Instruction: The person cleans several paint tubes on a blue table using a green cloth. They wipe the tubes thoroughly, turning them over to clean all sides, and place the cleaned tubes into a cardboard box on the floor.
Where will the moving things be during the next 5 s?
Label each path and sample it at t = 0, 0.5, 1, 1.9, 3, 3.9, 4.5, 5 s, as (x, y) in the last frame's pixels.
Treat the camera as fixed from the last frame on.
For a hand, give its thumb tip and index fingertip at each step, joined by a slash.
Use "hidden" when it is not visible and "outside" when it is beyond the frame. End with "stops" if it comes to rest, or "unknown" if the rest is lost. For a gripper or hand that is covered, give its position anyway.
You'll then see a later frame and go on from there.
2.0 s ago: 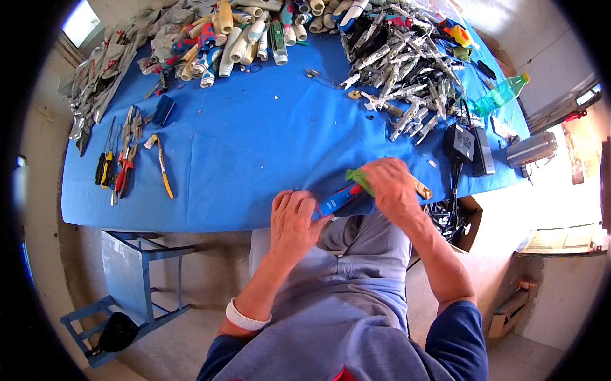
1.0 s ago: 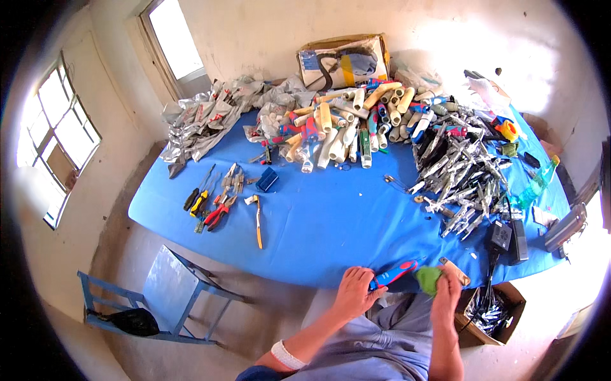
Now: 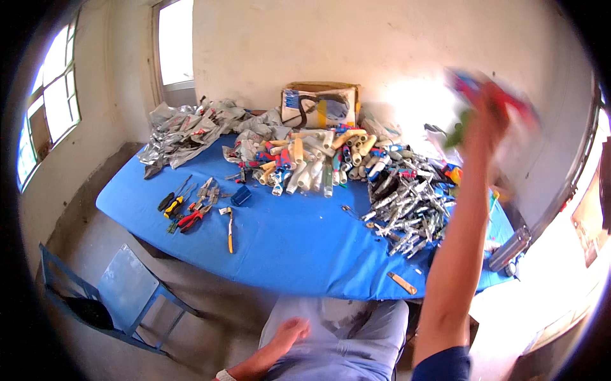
blue and red plastic tube: (491, 97) (310, 75) hidden hidden hidden hidden hidden hidden
green cloth: (458, 131) (366, 278) (367, 285) (343, 187) (344, 283) (333, 253) (344, 250) (361, 264)
white and green plastic tube: (328, 180) (328, 180) (328, 180) (328, 180) (340, 259) (330, 268) (335, 265) (343, 273)
left hand: (306, 319)/(306, 331) (296, 321)/(298, 329) (311, 285)/(309, 298) (317, 278)/(313, 281) (323, 281)/(314, 284) (333, 290)/(318, 289) (335, 288)/(320, 287) (335, 290)/(322, 283)
right hand: (469, 83)/(470, 87) (356, 260)/(358, 259) (366, 261)/(366, 263) (339, 188)/(344, 181) (337, 285)/(344, 276) (333, 271)/(330, 260) (341, 256)/(339, 249) (359, 270)/(358, 260)

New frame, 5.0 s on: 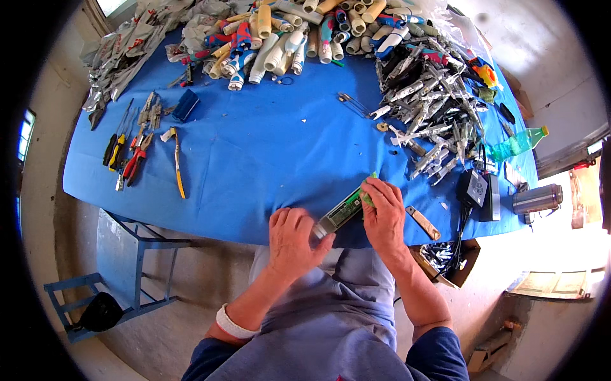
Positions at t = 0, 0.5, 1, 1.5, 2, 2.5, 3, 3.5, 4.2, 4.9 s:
green cloth: (368, 191) (364, 181) (330, 210) (332, 218) (352, 196) (351, 199) (370, 187) (344, 207) (350, 183) (354, 201)
white and green plastic tube: (343, 211) (341, 210) (345, 206) (345, 206) (342, 209) (344, 213) (345, 212) (340, 204) (331, 201) (334, 214)
left hand: (332, 234)/(312, 224) (329, 234)/(312, 224) (328, 234)/(311, 224) (330, 235)/(312, 227) (330, 233)/(313, 224) (328, 237)/(314, 226) (329, 236)/(315, 226) (329, 231)/(310, 224) (322, 232)/(307, 234) (321, 236)/(304, 239)
right hand: (366, 200)/(365, 187) (352, 208)/(351, 189) (346, 225)/(333, 204) (341, 227)/(334, 212) (354, 209)/(348, 192) (352, 218)/(346, 206) (373, 191)/(373, 179) (345, 219)/(342, 206) (346, 180)/(348, 171) (349, 173)/(358, 181)

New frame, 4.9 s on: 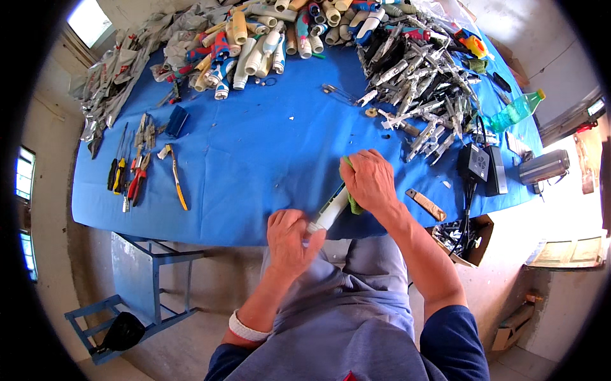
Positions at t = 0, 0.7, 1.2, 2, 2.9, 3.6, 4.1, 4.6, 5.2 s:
green cloth: (352, 190) (352, 182) (324, 207) (353, 186) (354, 188) (344, 178) (312, 216) (318, 213) (342, 165)
white and green plastic tube: (333, 207) (336, 203) (338, 197) (335, 200) (334, 201) (329, 200) (334, 193) (336, 192) (332, 198)
left hand: (322, 231)/(307, 235) (329, 230)/(309, 228) (325, 232)/(311, 226) (331, 228)/(310, 219) (330, 234)/(309, 232) (330, 229)/(308, 233) (333, 231)/(310, 228) (330, 231)/(312, 224) (332, 230)/(308, 234)
right hand: (344, 163)/(353, 170) (346, 175)/(348, 166) (330, 234)/(323, 215) (351, 180)/(349, 171) (350, 165)/(351, 162) (339, 177)/(339, 169) (325, 228)/(319, 222) (331, 229)/(323, 224) (341, 170)/(339, 161)

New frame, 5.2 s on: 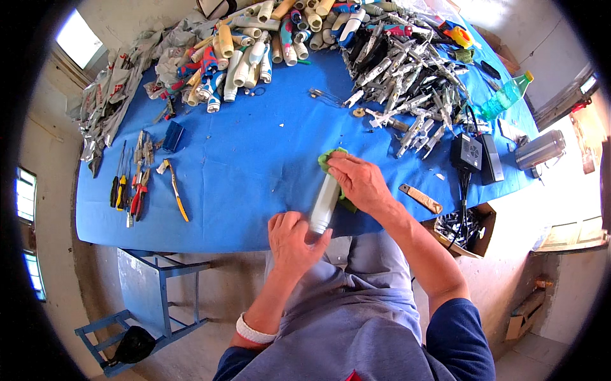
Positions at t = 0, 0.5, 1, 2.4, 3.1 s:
green cloth: (334, 167) (335, 161) (321, 183) (343, 175) (346, 174)
right hand: (334, 171)/(331, 163) (335, 168)/(334, 161) (328, 202)/(322, 196) (341, 177)/(337, 171) (338, 165)/(337, 158)

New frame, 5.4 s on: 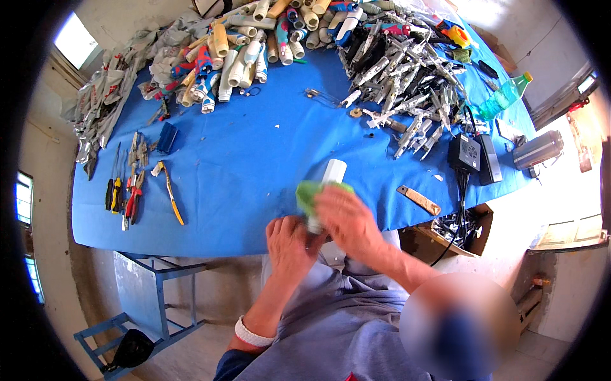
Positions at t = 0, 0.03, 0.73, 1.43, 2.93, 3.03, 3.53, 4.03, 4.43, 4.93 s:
green cloth: (313, 196) (317, 185) (311, 196) (310, 208) (358, 227) (361, 233) (366, 245) (373, 251) (371, 258) (369, 255)
white and green plastic tube: (326, 195) (326, 195) (328, 197) (330, 193) (350, 243) (352, 247) (363, 260) (373, 274) (371, 279) (370, 278)
left hand: (322, 234)/(308, 229) (323, 234)/(307, 230) (324, 234)/(308, 231) (323, 227)/(308, 229) (323, 254)/(345, 254) (329, 260)/(350, 252) (352, 277)/(366, 281) (375, 295)/(364, 303) stops
right hand: (324, 218)/(320, 208) (327, 207)/(322, 198) (320, 211)/(317, 202) (316, 223)/(313, 197) (372, 209)/(337, 226) (376, 216)/(342, 227) (390, 233)/(361, 231) (404, 233)/(372, 236) (404, 241)/(367, 245) (403, 232)/(364, 244)

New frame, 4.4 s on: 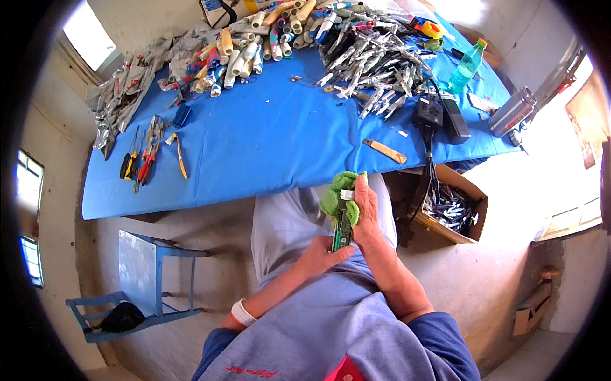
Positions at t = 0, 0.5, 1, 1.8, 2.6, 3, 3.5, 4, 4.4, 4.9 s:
green cloth: (339, 196) (339, 198) (342, 199) (346, 199) (346, 229) (357, 226) (331, 218) (359, 209) (348, 223) (346, 224)
white and green plastic tube: (343, 222) (343, 223) (343, 227) (333, 232) (329, 253) (335, 249) (329, 252) (333, 247) (332, 253) (334, 253)
left hand: (352, 249)/(337, 259) (351, 246)/(340, 259) (354, 250)/(342, 259) (343, 253)/(338, 260) (336, 243)/(334, 265) (344, 243)/(340, 263) (343, 244)/(342, 258) (343, 242)/(339, 259) (346, 248)/(343, 262) (349, 248)/(344, 264)
right hand: (365, 175)/(336, 187) (368, 174)/(336, 189) (354, 178)/(344, 197) (335, 210)/(340, 197) (350, 229)/(341, 222) (354, 229)/(353, 219) (334, 228)/(330, 224) (372, 202)/(365, 192) (346, 227)/(350, 221) (350, 211)/(342, 223)

